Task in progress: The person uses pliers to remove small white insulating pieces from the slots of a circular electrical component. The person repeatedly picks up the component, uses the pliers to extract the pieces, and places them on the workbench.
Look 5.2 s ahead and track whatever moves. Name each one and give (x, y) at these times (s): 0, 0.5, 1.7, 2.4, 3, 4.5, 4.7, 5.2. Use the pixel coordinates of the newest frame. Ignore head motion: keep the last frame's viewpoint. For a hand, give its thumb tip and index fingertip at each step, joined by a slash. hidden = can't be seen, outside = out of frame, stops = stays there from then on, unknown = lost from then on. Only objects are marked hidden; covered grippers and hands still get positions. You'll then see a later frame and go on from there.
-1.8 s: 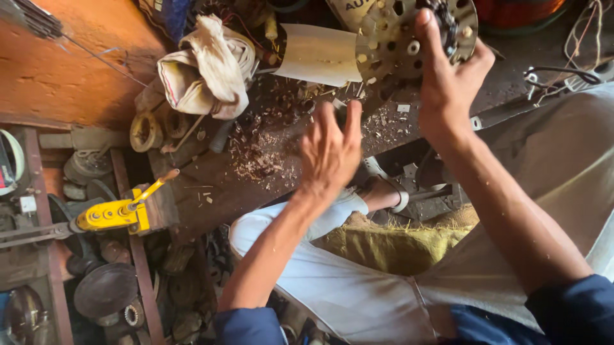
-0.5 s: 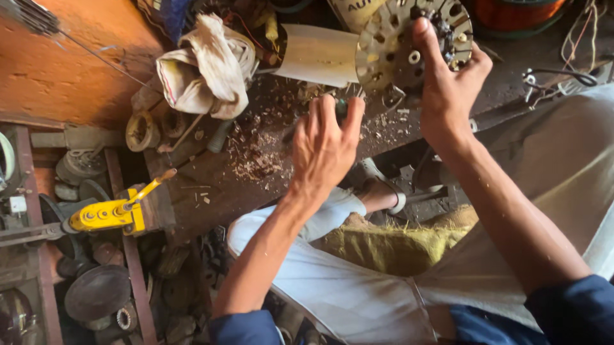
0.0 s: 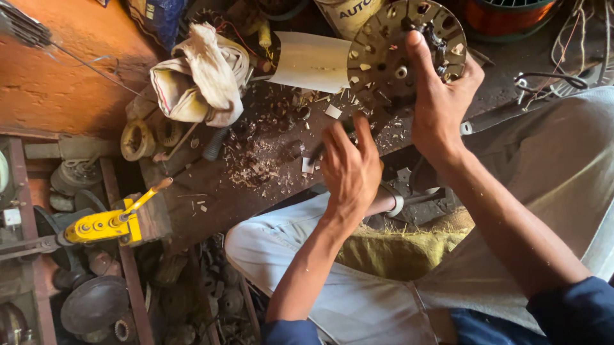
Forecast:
round slotted metal stator: (405, 56) (397, 68) (379, 98) (385, 112) (396, 92) (390, 85) (384, 96) (385, 102)
green-handled pliers: (353, 136) (369, 149) (359, 160) (359, 171) (366, 156) (347, 162) (294, 146) (266, 149)
left hand: (360, 138)/(356, 115) (374, 154)/(364, 132) (354, 181)/(351, 145) (359, 183)/(346, 151) (355, 181)/(342, 144) (337, 178)/(353, 167) (297, 158)/(305, 147) (254, 178)/(261, 121)
right hand: (417, 37)/(418, 46) (403, 49)/(407, 55) (364, 60)/(388, 66) (374, 101)/(393, 86) (380, 130)/(371, 146) (368, 68)/(384, 70) (371, 61)/(386, 63) (362, 84)/(384, 74)

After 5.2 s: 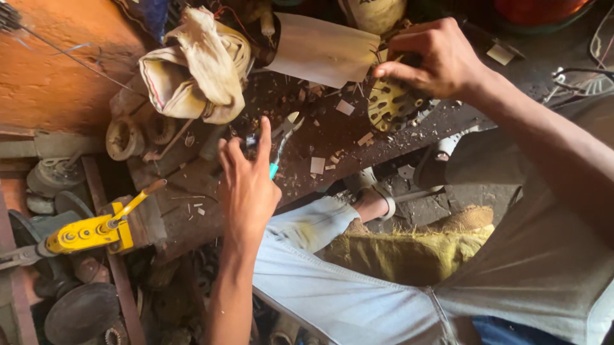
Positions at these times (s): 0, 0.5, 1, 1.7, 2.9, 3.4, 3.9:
round slotted metal stator: (401, 94) (394, 96) (389, 99) (402, 101) (397, 101) (395, 91) (390, 92)
green-handled pliers: (273, 149) (356, 171) (353, 165) (356, 108) (353, 164) (345, 131) (333, 144)
left hand: (260, 180)/(268, 118) (360, 184)/(357, 162) (362, 172)/(359, 155) (330, 115)/(355, 85) (346, 181)/(349, 154) (324, 153)/(346, 106) (321, 161)/(329, 109)
right hand: (379, 75)/(400, 63) (376, 62)/(391, 67) (368, 67)/(390, 72) (388, 32)/(400, 49) (388, 36)/(407, 63) (401, 21)/(401, 33) (400, 22)/(402, 33)

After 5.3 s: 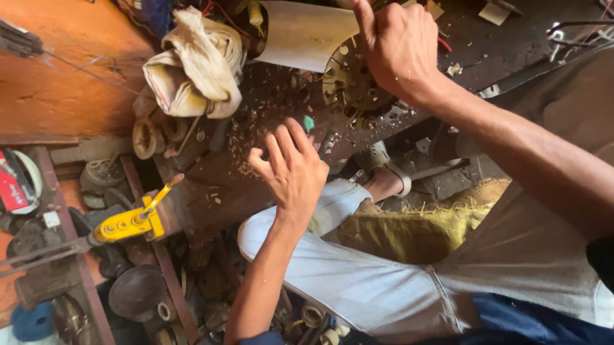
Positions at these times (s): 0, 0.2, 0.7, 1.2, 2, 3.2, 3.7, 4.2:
round slotted metal stator: (365, 77) (371, 78) (380, 63) (375, 70) (358, 82) hidden (379, 63) (378, 56)
green-handled pliers: (315, 132) (331, 145) (281, 146) (260, 158) (347, 162) (346, 143) (341, 137) (329, 121)
left hand: (304, 138)/(290, 122) (327, 163)/(310, 139) (299, 156)/(296, 141) (258, 176)/(247, 135) (356, 166)/(364, 164) (356, 145)/(343, 151) (352, 153)/(345, 137) (316, 134)/(318, 102)
right hand: (362, 3)/(383, 28) (380, 0)/(390, 26) outside/(409, 16) outside/(405, 28) (349, 53)/(370, 37) unknown

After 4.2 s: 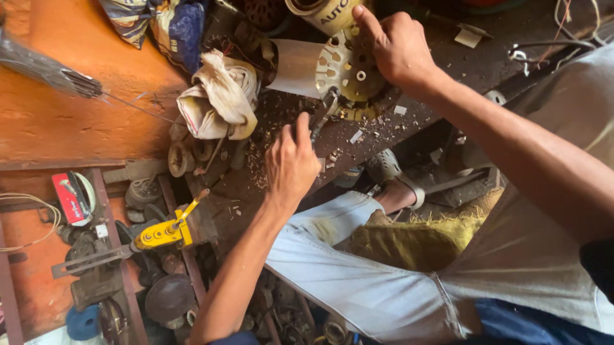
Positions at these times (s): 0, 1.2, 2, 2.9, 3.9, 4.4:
round slotted metal stator: (355, 71) (341, 79) (340, 76) (341, 86) (342, 102) (310, 73)
green-handled pliers: (315, 129) (283, 118) (318, 146) (306, 142) (312, 164) (273, 140)
left hand: (304, 141)/(303, 114) (278, 134)/(285, 108) (314, 156)/(306, 137) (309, 151)/(270, 120) (318, 170)/(298, 151) (263, 135)/(246, 134)
right hand: (358, 11)/(380, 51) (315, 63)/(343, 55) (313, 63)/(347, 38) (322, 61)/(354, 58) (318, 80)/(342, 66) (293, 35)/(305, 33)

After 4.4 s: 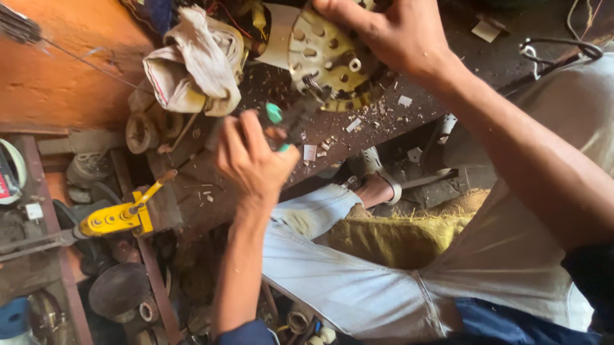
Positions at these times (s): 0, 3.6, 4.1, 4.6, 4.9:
round slotted metal stator: (338, 53) (378, 66) (374, 56) (370, 44) (363, 38)
green-handled pliers: (283, 125) (348, 154) (350, 148) (334, 114) (321, 97)
left hand: (271, 118)/(254, 115) (345, 159)/(359, 152) (361, 151)/(365, 149) (322, 139)/(322, 115) (293, 82)/(292, 61)
right hand: (329, 5)/(338, 5) (390, 23)/(406, 32) unknown

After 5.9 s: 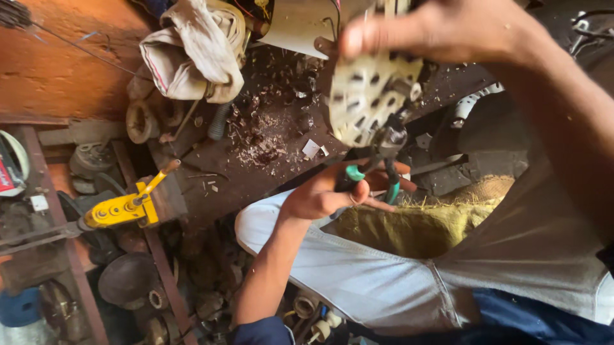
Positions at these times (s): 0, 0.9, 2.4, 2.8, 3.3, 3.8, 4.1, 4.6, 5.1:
round slotted metal stator: (374, 86) (351, 48) (365, 87) (377, 75) (371, 64) (381, 53) (371, 60) (377, 48) (403, 28)
green-handled pliers: (380, 163) (363, 129) (373, 175) (387, 170) (380, 160) (382, 143) (369, 170) (367, 141) (337, 125)
left hand: (369, 191)/(399, 167) (385, 143)/(386, 137) (393, 191)/(398, 191) (390, 185)/(415, 184) (369, 154)/(382, 142) (405, 160)/(367, 135) (365, 190)/(370, 141) (380, 164)/(344, 123) (338, 155)/(334, 111)
right hand: (351, 47)/(358, 19) (357, 25)/(363, 25) (364, 69)/(368, 51) (368, 64)/(365, 57) (357, 57)/(374, 29) (365, 44)/(387, 5) (356, 43)/(371, 10) (377, 20)/(378, 12) outside

